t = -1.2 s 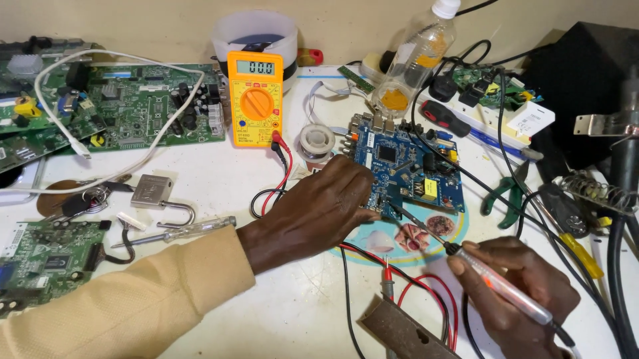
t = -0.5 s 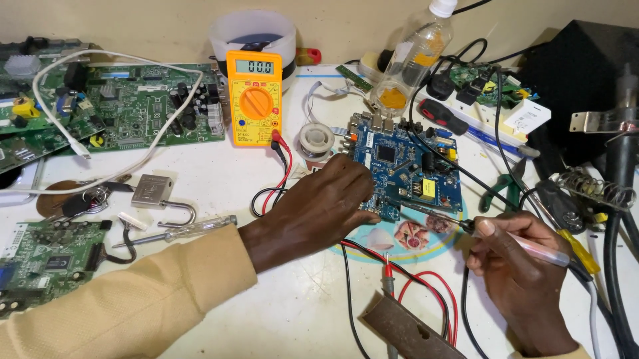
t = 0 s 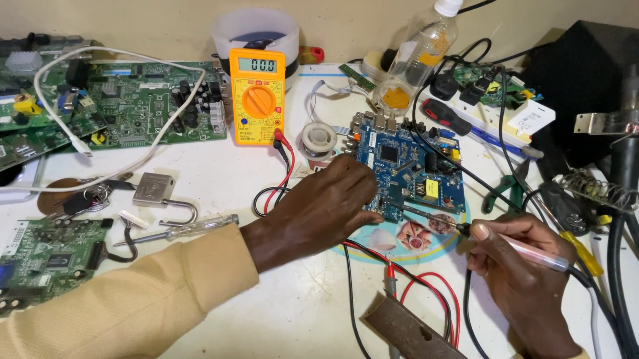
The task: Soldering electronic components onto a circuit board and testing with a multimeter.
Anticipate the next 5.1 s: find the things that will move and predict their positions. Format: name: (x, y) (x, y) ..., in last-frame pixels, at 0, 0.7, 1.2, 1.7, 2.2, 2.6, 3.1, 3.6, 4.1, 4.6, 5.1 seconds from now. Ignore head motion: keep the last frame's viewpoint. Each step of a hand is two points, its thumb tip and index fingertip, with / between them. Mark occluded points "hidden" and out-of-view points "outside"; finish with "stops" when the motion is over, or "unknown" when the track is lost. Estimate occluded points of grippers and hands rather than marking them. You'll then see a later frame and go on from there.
soldering iron with translucent handle: (485, 236) (477, 267) (455, 288) (477, 267) (463, 280) (453, 287) (499, 254) (510, 203) (497, 234) (484, 239) (506, 212)
left hand: (379, 221)/(371, 197) (385, 219)/(367, 196) (386, 217)/(368, 192) (386, 219)/(368, 191) (386, 217)/(371, 189) (388, 217)/(366, 193) (385, 219)/(367, 194) (376, 222)/(368, 195) (383, 217)/(369, 194) (380, 220)/(367, 197) (351, 179)/(364, 148)
right hand: (479, 230)/(484, 233) (453, 264)/(469, 253) (415, 287)/(446, 270) (454, 263)/(476, 252) (443, 282)/(454, 267) (415, 282)/(444, 272) (480, 251)/(496, 239) (506, 196)/(503, 208) (487, 221)/(493, 231) (471, 223)/(464, 237) (508, 203)/(500, 201)

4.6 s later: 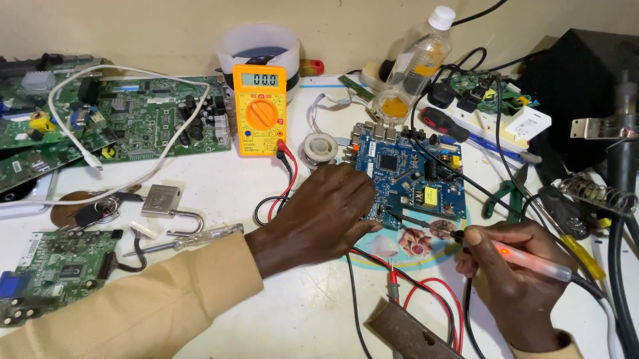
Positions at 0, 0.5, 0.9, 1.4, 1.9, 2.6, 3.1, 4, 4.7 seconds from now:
soldering iron with translucent handle: (482, 243) (503, 216) (503, 211) (507, 214) (502, 212) (509, 209) (500, 226) (492, 227) (491, 224)
white spool of solder wire: (319, 149) (321, 150) (322, 151) (363, 171) (392, 187) (374, 193) (363, 190) stops
left hand: (380, 226)/(367, 204) (350, 186)/(363, 157) (331, 172)/(331, 135) (380, 187)/(387, 163) (410, 209)/(421, 183) (401, 205)/(397, 195) (357, 206)/(371, 206) (363, 212)/(373, 207) (359, 209)/(366, 208)
right hand: (469, 228)/(463, 241) (505, 207)/(497, 206) (510, 205)/(496, 200) (512, 205)/(501, 208) (450, 227)/(479, 185) (494, 216)/(482, 184) (502, 223)/(494, 221) (491, 220)/(492, 228) (492, 220)/(491, 223)

